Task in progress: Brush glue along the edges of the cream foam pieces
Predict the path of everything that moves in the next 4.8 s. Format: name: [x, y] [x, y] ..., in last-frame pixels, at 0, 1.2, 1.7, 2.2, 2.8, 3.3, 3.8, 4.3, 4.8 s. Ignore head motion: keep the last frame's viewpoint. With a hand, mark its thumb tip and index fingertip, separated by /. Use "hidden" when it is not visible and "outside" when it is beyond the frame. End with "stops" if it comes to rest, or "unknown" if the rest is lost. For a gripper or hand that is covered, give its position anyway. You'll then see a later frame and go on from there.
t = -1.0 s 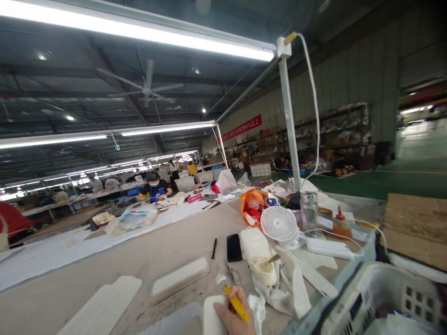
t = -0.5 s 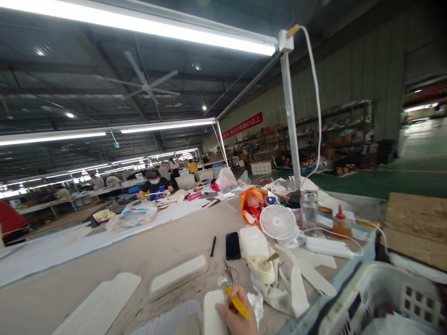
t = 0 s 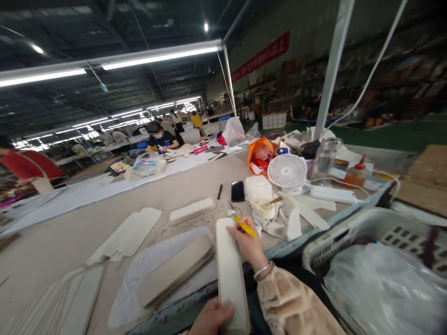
yellow-handled glue brush: [244, 226] [245, 226] [246, 225] [244, 226] [246, 225] [231, 219] [212, 194] [214, 197] [192, 239]
cream foam panel with beige border: [230, 272] [230, 270] [231, 270] [230, 269] [221, 272] [190, 246] [190, 207] [188, 209] [187, 211]
left hand: [236, 303]/[243, 311] [233, 302]/[243, 307] [235, 307]/[242, 308] [235, 308]/[241, 307] [218, 311]/[224, 300] [166, 259]/[168, 254] [173, 211]/[170, 209] [170, 214]/[168, 213] [144, 310]/[140, 270]
right hand: [230, 227]/[240, 224] [232, 227]/[241, 223] [233, 227]/[243, 223] [232, 227]/[241, 223] [232, 226]/[242, 222] [219, 224]/[228, 218] [206, 198]/[211, 195] [207, 199]/[211, 196] [190, 235]/[189, 239]

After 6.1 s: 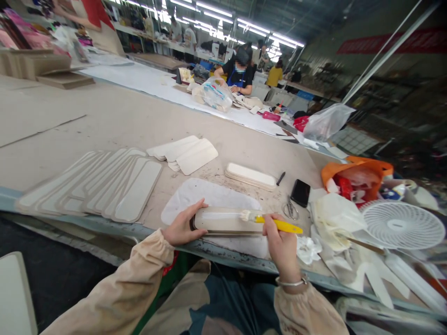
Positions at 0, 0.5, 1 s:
yellow-handled glue brush: [272, 222] [253, 224] [291, 228]
right hand: [265, 215]/[262, 220] [249, 218]/[248, 225] [282, 222]/[281, 223]

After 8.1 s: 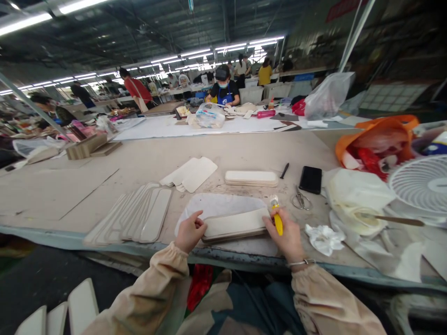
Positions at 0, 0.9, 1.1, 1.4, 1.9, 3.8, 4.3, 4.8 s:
yellow-handled glue brush: [277, 220] [231, 228] [241, 228] [275, 226] [278, 222] hidden [327, 223] [325, 225]
cream foam strip: [236, 223] [234, 223] [234, 223] [234, 224] [236, 224] hidden [297, 256] [295, 260]
beige oblong backing piece: [236, 232] [236, 232] [236, 232] [236, 227] [238, 227] hidden [312, 262] [304, 263]
right hand: [266, 218]/[272, 217] [225, 242]/[227, 233] [233, 239]/[237, 230] [263, 227]/[266, 221] [269, 223]/[272, 218] unknown

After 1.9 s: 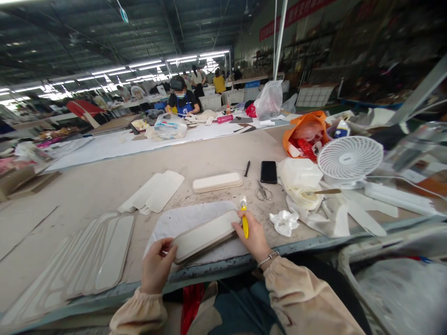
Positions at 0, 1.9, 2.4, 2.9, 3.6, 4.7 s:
yellow-handled glue brush: [245, 221] hidden [279, 210] [279, 212] [277, 212] [247, 170]
cream foam strip: [207, 234] hidden [267, 250] [265, 254] [264, 264] [216, 181]
beige oblong backing piece: [207, 237] hidden [270, 251] [266, 254] [264, 264] [216, 182]

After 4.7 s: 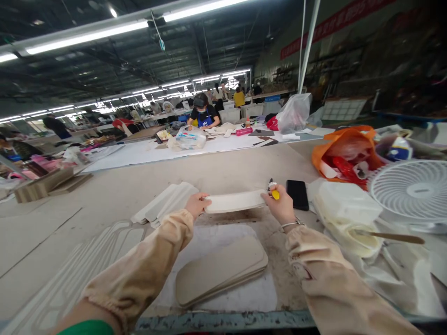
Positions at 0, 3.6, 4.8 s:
yellow-handled glue brush: [274, 192] [440, 250] [254, 275]
left hand: [214, 201]/[212, 197] [189, 294]/[185, 261] [191, 306]/[176, 258]
right hand: [263, 193]/[271, 192] [435, 233]/[423, 244] [241, 264]/[242, 265]

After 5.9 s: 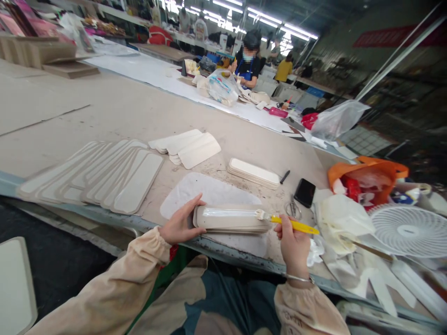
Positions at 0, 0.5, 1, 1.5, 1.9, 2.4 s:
yellow-handled glue brush: [288, 223] [236, 221] [278, 223] [264, 217] [239, 211] [286, 216]
right hand: [284, 215]/[277, 226] [235, 215]/[229, 219] [274, 216]/[269, 229] [263, 211]/[257, 216] [236, 205]/[231, 223] [282, 208]/[277, 223]

